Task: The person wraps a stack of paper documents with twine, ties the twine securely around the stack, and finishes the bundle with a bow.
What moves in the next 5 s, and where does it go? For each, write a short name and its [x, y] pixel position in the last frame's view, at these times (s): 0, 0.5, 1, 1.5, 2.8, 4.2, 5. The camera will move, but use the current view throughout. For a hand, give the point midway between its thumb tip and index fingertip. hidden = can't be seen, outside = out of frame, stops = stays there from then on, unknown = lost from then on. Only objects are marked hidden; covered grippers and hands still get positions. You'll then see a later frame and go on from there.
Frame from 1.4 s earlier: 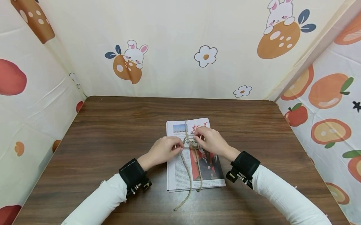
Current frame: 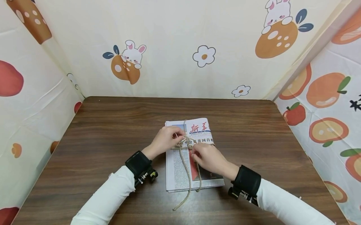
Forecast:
left hand: [184, 137] [181, 140] [179, 141] [176, 143] [177, 156] [187, 143] [192, 147]
right hand: [193, 156] [189, 170] [191, 168] [195, 155] [202, 149] [198, 149] [195, 147]

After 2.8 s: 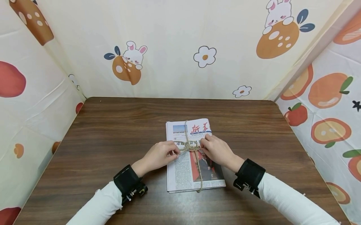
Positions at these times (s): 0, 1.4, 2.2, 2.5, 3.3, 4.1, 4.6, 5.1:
left hand: [178, 156] [188, 144] [193, 148] [193, 148] [190, 146] [187, 145] [182, 145] [179, 146]
right hand: [202, 150] [199, 150] [196, 147] [195, 147] [184, 156] [187, 159] [196, 148] [201, 144]

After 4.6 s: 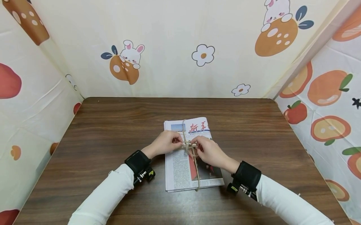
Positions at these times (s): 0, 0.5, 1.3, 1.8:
left hand: [181, 145] [178, 145] [173, 146] [169, 148]
right hand: [194, 148] [200, 143] [207, 138] [211, 138]

